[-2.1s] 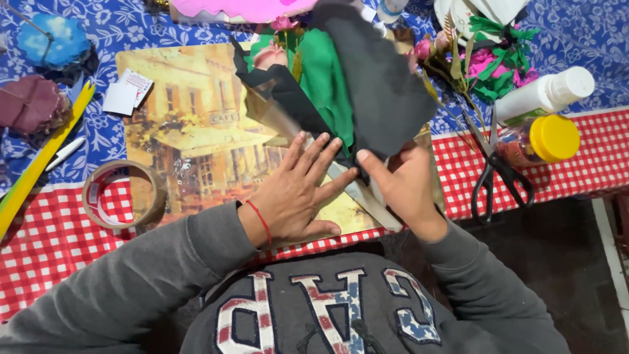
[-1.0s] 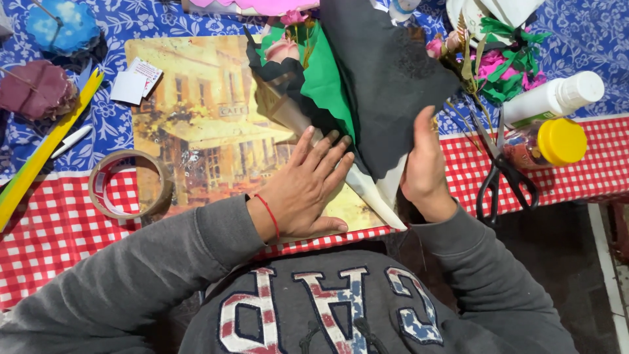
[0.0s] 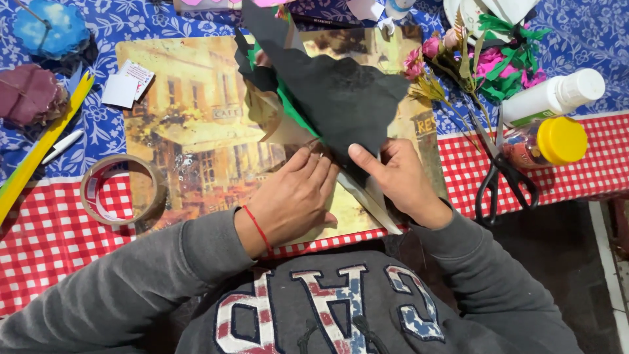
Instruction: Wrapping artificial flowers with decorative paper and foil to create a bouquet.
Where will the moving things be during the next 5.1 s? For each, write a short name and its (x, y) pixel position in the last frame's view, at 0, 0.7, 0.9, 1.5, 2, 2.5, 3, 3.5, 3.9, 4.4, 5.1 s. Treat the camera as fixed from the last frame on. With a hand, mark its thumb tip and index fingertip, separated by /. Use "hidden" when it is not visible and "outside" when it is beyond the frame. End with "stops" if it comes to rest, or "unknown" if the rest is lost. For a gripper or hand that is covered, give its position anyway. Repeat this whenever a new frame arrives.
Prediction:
rose bouquet in black, green and translucent wrapping paper: (319, 106) (317, 106) (316, 105) (315, 107) (314, 106) (317, 104) (335, 102) (318, 104) (312, 104) (304, 107) (314, 106)
left hand: (331, 223)/(331, 159) (329, 222)/(326, 166) (320, 214)/(326, 165) (314, 199)/(323, 168) (313, 202)/(331, 159) (313, 207)/(322, 168) (316, 199)/(332, 157) (315, 203)/(329, 160) (313, 205)/(322, 170) (312, 204)/(314, 176) (307, 184)/(310, 172)
right hand: (355, 148)/(350, 151) (349, 165)/(346, 147) (347, 168)/(350, 162) (342, 166)/(352, 161) (346, 155)/(352, 161) (349, 165)/(353, 165) (381, 143)/(389, 165) (353, 157)/(363, 162) (344, 159)/(364, 161) (336, 163)/(341, 159) (331, 164)/(334, 163)

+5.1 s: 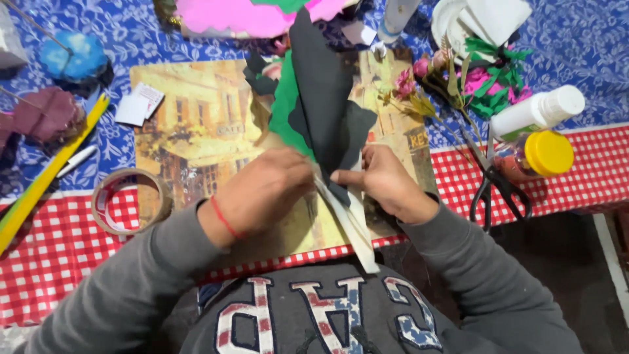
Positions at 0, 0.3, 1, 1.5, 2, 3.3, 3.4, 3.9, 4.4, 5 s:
rose bouquet in black, green and translucent wrapping paper: (316, 120) (312, 119) (314, 81) (247, 16) (291, 42) (350, 34) (345, 30) (324, 45) (330, 48) (334, 71)
left hand: (310, 194)/(313, 183) (307, 169)/(308, 162) (299, 170)/(298, 130) (275, 119)/(266, 120) (302, 156)/(303, 146) (314, 129)/(319, 105) (312, 123)/(319, 104) (281, 100)/(284, 79) (281, 104)/(271, 68) (276, 112)/(282, 104)
right hand: (334, 175)/(338, 174) (332, 174)/(337, 175) (338, 179)/(333, 160) (336, 127)/(334, 109) (342, 174)/(338, 160) (337, 142)/(335, 124) (340, 132)/(340, 115) (359, 112)/(356, 100) (383, 114)/(393, 87) (352, 147)/(355, 115)

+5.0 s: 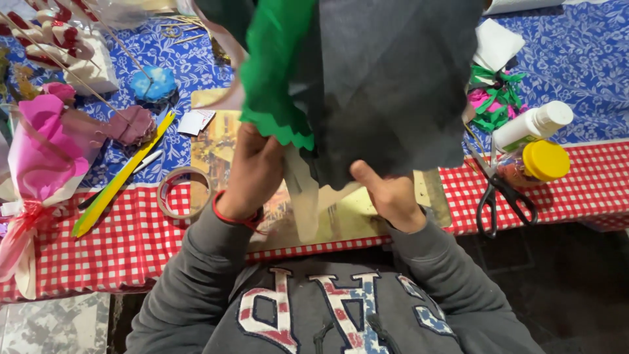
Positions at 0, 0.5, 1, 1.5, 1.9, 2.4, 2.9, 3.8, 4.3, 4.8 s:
rose bouquet in black, green and translucent wrapping paper: (336, 93) (340, 148) (341, 159) (345, 160) (345, 160) (339, 155) (341, 156) (346, 155) (343, 153) (345, 158)
left hand: (284, 130)/(289, 123) (314, 168)/(312, 166) (303, 175)/(296, 167) (322, 207)/(316, 201) (320, 208)/(316, 198) (328, 255)/(341, 236) (321, 243)/(330, 224) (339, 234)/(328, 228) (334, 228)/(339, 211) (330, 247)/(344, 225)
right hand: (354, 161)/(356, 133) (369, 174)/(370, 154) (389, 170)/(423, 146) (354, 197)/(348, 189) (370, 203)/(361, 194) (363, 251)/(350, 234) (363, 245)/(348, 235) (354, 230)/(361, 221) (361, 238)/(362, 222) (358, 245)/(354, 232)

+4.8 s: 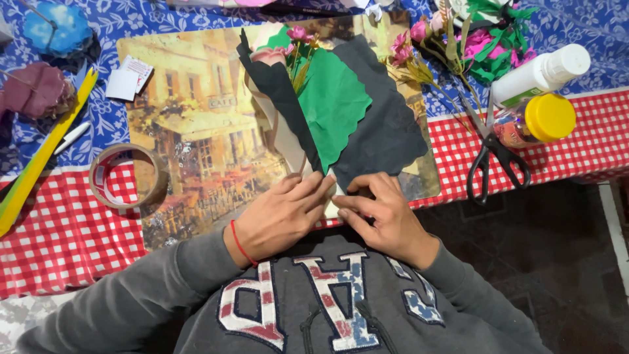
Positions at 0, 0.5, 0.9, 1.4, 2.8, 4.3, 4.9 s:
rose bouquet in black, green and translucent wrapping paper: (326, 116) (329, 119) (334, 120) (316, 117) (319, 114) (288, 117) (301, 109)
left hand: (313, 218)/(327, 192) (315, 222)/(330, 191) (313, 221)/(330, 197) (312, 224)/(331, 202) (318, 220)/(320, 210) (303, 204)/(312, 189) (299, 167)/(281, 138)
right hand: (343, 214)/(339, 200) (357, 219)/(370, 216) (399, 206)/(384, 194) (340, 199)/(352, 187) (336, 190)/(334, 175) (315, 211)/(319, 198) (317, 201)/(325, 194)

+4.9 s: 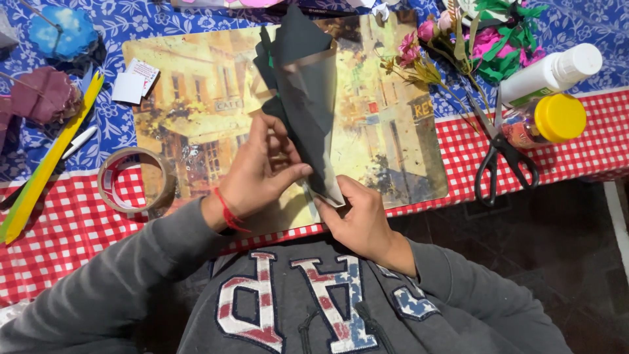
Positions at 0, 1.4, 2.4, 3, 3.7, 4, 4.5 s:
rose bouquet in black, green and translucent wrapping paper: (303, 106) (302, 114) (307, 107) (290, 100) (288, 101) (303, 86) (356, 132)
left hand: (302, 165)/(283, 136) (288, 124)/(301, 97) (283, 74)/(310, 63) (299, 184)/(288, 176) (297, 181)/(293, 169) (298, 179)/(286, 156) (298, 208)/(319, 186)
right hand: (319, 199)/(327, 192) (319, 192)/(332, 192) (307, 203)/(316, 203) (306, 197)/(324, 161) (310, 187)/(308, 170) (317, 191)/(308, 171) (318, 194)/(306, 186)

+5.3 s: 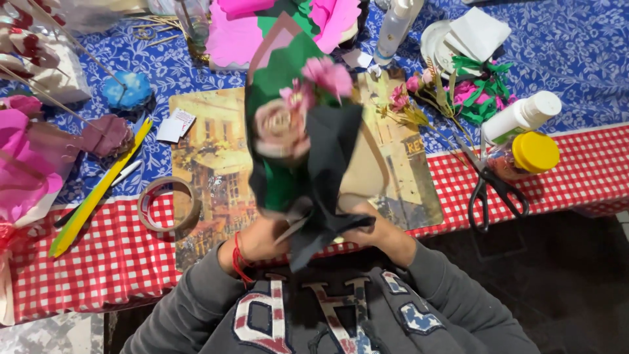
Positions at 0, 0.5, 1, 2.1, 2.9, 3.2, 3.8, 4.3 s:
rose bouquet in black, green and translucent wrapping paper: (310, 152) (317, 151) (320, 162) (323, 149) (325, 146) (318, 147) (326, 143) (293, 117)
left hand: (294, 234)/(312, 210) (312, 222)/(319, 191) (310, 203)/(309, 172) (310, 213)/(319, 192) (308, 212)/(317, 199) (308, 215)/(321, 201) (306, 212)/(315, 200) (301, 198)/(309, 175)
right hand: (341, 233)/(330, 220) (402, 196)/(404, 168) (374, 165)/(431, 136) (388, 165)/(400, 143) (379, 179)/(362, 160) (372, 194)/(346, 184) (364, 210)/(363, 205) (329, 211)/(333, 154)

